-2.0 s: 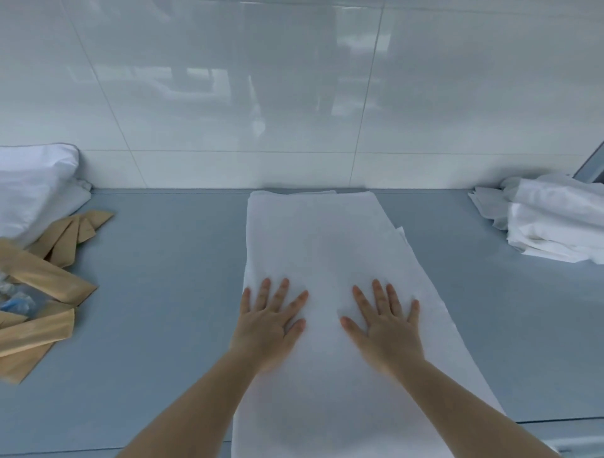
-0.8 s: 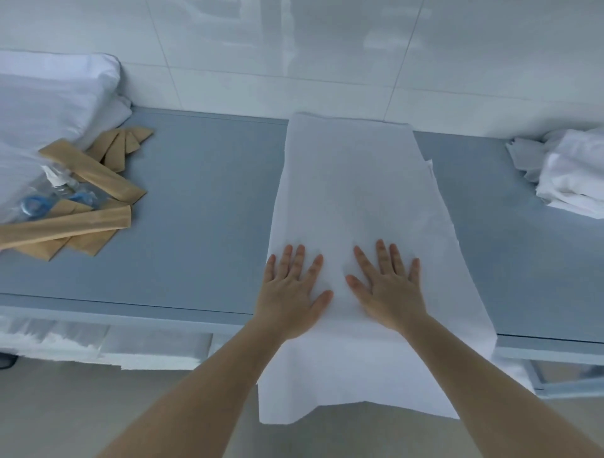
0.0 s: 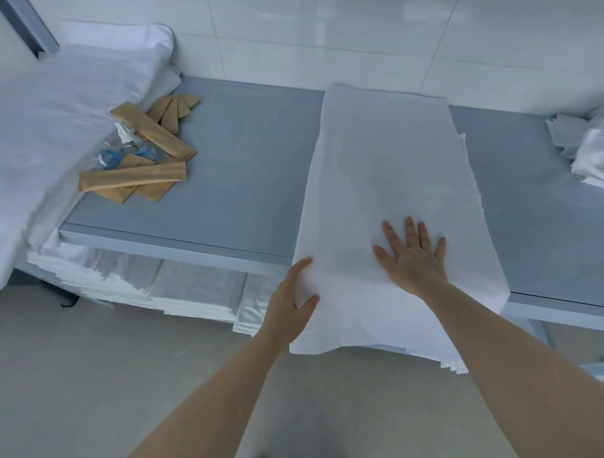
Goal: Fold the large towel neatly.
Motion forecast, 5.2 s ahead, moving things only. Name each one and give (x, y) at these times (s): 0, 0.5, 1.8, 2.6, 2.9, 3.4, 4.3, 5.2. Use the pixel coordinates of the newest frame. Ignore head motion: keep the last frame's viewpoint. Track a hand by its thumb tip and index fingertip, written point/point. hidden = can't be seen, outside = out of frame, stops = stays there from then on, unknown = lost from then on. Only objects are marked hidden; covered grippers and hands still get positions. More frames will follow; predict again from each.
large white towel: (392, 217) (402, 233) (408, 208) (425, 222) (393, 206) (370, 228) (371, 216) (376, 219)
left hand: (314, 295)/(311, 258) (309, 312)/(329, 283) (309, 214)/(338, 215) (305, 61)/(337, 10) (350, 71)/(329, 63) (321, 146)/(320, 144) (351, 162)/(346, 144) (340, 228)/(331, 193)
right hand: (377, 247)/(388, 221) (345, 307)/(343, 276) (524, 348)/(503, 314) outside (493, 108)/(537, 119) (426, 171)/(432, 170) (372, 165)/(379, 151) (365, 230)/(379, 206)

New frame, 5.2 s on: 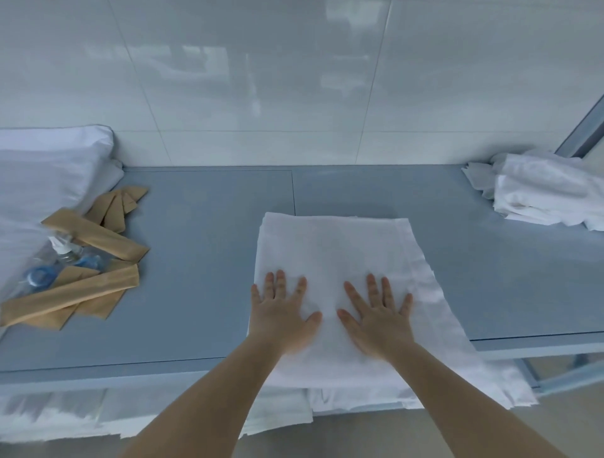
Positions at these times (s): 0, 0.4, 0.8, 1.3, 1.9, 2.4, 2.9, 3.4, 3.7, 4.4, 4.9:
large white towel: (349, 293) (338, 255) (339, 255) (335, 256) (337, 263) (328, 280) (315, 292) (258, 280) (247, 272) (240, 269) (234, 267)
left hand: (316, 309)/(300, 272) (308, 266)/(294, 240) (301, 284)/(289, 256) (303, 286)/(288, 256) (344, 323)/(317, 298) (285, 265)/(271, 242) (270, 288)/(250, 264) (203, 285)/(182, 265) (190, 274)/(170, 256) (199, 305)/(174, 279) (223, 364)/(198, 333)
right hand: (341, 307)/(349, 278) (331, 263)/(336, 241) (306, 285)/(312, 258) (370, 277)/(376, 254) (365, 283)/(378, 266) (367, 279)/(370, 255) (356, 292)/(367, 265) (286, 274)/(299, 249) (270, 265)/(284, 240) (276, 304)/(286, 275) (309, 356)/(317, 320)

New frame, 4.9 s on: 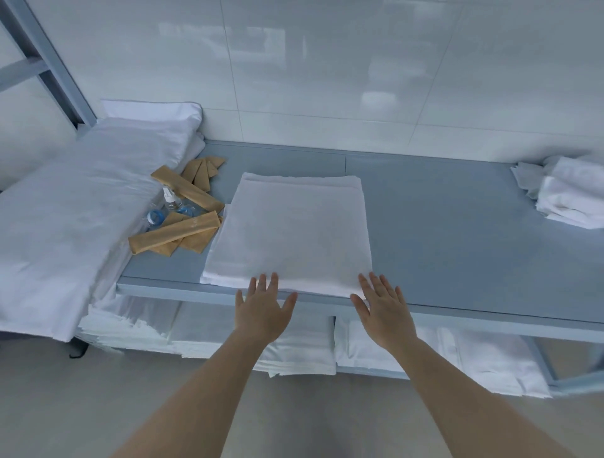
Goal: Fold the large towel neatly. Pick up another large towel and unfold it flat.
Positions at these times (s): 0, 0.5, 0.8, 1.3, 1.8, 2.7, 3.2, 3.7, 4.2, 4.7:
large white towel: (569, 191) (569, 191) (569, 191) (569, 191) (569, 191) (569, 191) (587, 200) (591, 214) (513, 233) (497, 231)
left hand: (292, 289)/(272, 268) (399, 304)/(375, 272) (498, 311)/(464, 277) outside/(602, 279) outside outside outside outside/(595, 237) (492, 259)/(469, 264) (502, 251)/(479, 239)
right hand: (354, 294)/(361, 272) (454, 314)/(459, 298) (562, 326)/(562, 308) outside outside outside outside outside (502, 284)/(496, 262) (527, 253)/(515, 234)

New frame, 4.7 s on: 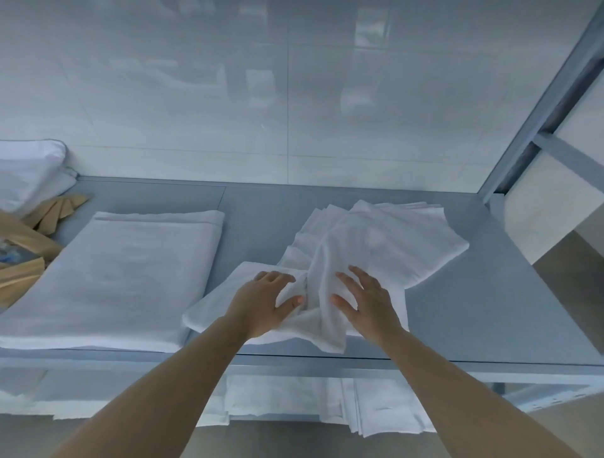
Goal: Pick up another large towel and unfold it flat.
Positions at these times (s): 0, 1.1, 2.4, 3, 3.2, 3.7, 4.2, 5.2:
large white towel: (349, 264) (376, 332) (368, 326) (333, 318) (345, 319) (351, 316) (359, 308) (343, 300)
left hand: (300, 296)/(294, 280) (362, 333)/(335, 290) (357, 302)/(355, 278) (323, 296)/(309, 275) (323, 288)/(307, 267) (345, 277)/(321, 260) (365, 276)/(354, 252) (335, 260)/(318, 239)
right hand: (332, 295)/(336, 272) (470, 278)/(463, 265) (400, 292)/(383, 281) (355, 261)/(352, 261) (394, 258)/(389, 258) (429, 278)/(424, 261) (419, 283)/(426, 263) (354, 272)/(357, 253)

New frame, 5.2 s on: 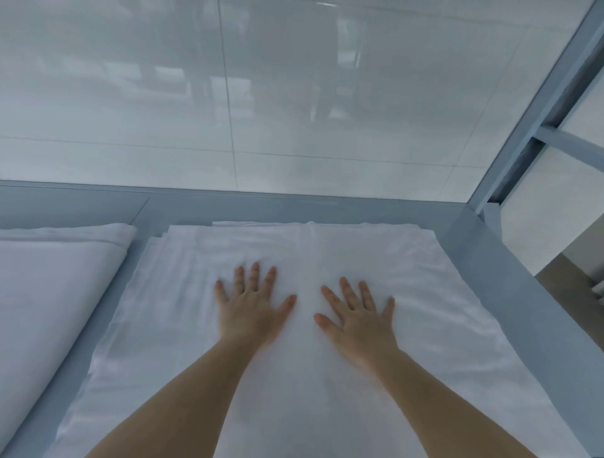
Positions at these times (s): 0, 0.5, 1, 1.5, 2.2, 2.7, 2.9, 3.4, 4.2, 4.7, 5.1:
large white towel: (307, 349) (305, 317) (304, 305) (301, 305) (299, 313) (292, 341) (295, 348) (307, 368) (318, 379) (323, 350) (317, 351)
left hand: (291, 293)/(270, 262) (290, 260)/(271, 236) (290, 255)/(272, 231) (281, 250)/(266, 228) (290, 268)/(281, 241) (226, 310)/(212, 275) (224, 312)/(209, 278) (312, 367)/(308, 326) (261, 425)/(231, 361) (272, 379)/(241, 329) (271, 359)/(245, 314)
right hand: (318, 312)/(325, 282) (316, 274)/(325, 251) (362, 228)/(370, 215) (290, 238)/(289, 222) (290, 238)/(295, 222) (255, 276)/(260, 255) (280, 301)/(287, 273) (313, 351)/(316, 319) (382, 400)/(402, 357) (379, 363)/(393, 327) (377, 349)/(389, 317)

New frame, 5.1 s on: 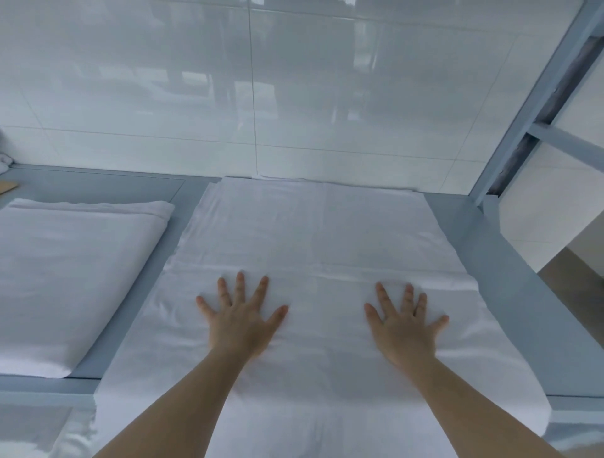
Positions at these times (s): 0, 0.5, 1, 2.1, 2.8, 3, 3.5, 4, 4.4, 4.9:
large white towel: (321, 302) (322, 297) (321, 289) (321, 256) (318, 254) (316, 253) (316, 254) (319, 260) (319, 269) (320, 286)
left hand: (284, 303)/(263, 272) (337, 310)/(336, 280) (344, 247)/(333, 225) (342, 195)/(333, 183) (315, 193)/(304, 181) (291, 191)/(281, 180) (314, 206)/(309, 192) (244, 209)/(237, 197) (229, 228)/(215, 214) (298, 242)/(285, 222)
right hand: (371, 303)/(382, 280) (349, 295)/(351, 271) (411, 238)/(422, 227) (397, 196)/(404, 190) (330, 198)/(333, 187) (330, 198)/(333, 187) (328, 199)/(333, 187) (329, 199)/(334, 188) (333, 198)/(338, 191) (395, 228)/(401, 218)

